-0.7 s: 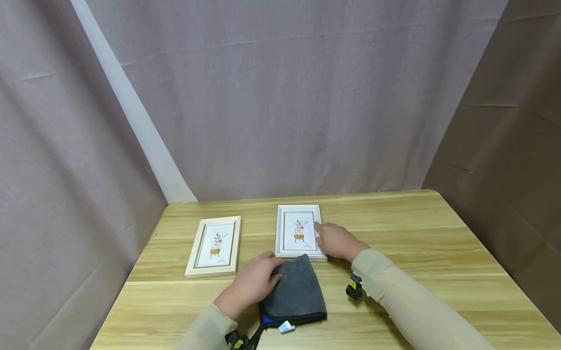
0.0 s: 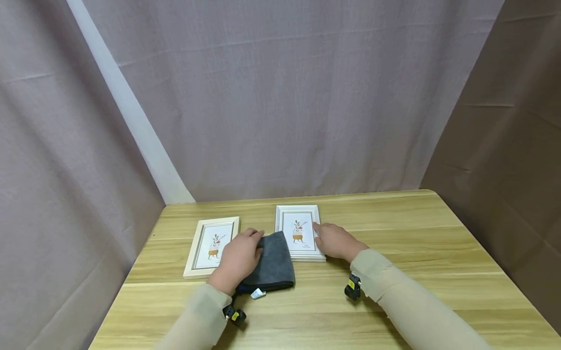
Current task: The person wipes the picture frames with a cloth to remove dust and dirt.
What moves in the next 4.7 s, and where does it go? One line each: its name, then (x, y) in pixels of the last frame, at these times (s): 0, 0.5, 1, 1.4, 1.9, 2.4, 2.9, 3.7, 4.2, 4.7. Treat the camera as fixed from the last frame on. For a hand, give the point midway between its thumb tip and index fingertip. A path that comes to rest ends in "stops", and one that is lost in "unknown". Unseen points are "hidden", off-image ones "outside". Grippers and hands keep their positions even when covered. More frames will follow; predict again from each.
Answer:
folded dark gray cloth: (266, 262) (267, 262) (266, 260) (266, 250) (267, 240) (268, 233) (268, 232) (268, 237) (268, 250) (269, 263)
left hand: (273, 240) (291, 254) (292, 249) (290, 240) (292, 229) (292, 222) (292, 220) (291, 226) (291, 238) (290, 250)

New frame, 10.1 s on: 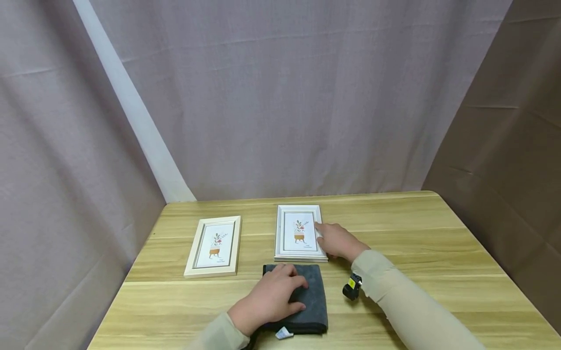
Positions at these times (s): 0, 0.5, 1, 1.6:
white picture frame: (301, 231) (304, 231) (324, 228) (364, 224)
right hand: (325, 229) (329, 229) (350, 225) (392, 222)

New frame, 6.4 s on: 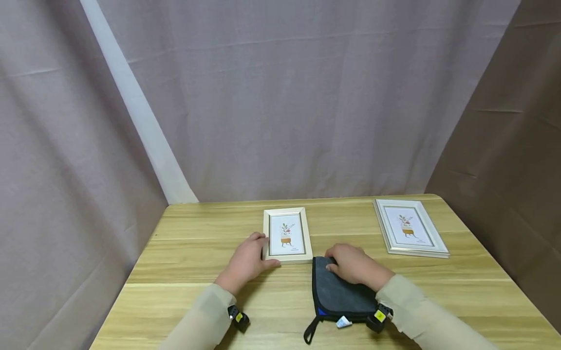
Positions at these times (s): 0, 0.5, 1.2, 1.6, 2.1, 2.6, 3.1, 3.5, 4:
folded dark gray cloth: (346, 289) (339, 274) (335, 275) (331, 271) (325, 257) (322, 246) (319, 234) (318, 228) (318, 228)
right hand: (334, 265) (328, 249) (319, 261) (317, 256) (314, 245) (312, 235) (310, 225) (309, 219) (309, 217)

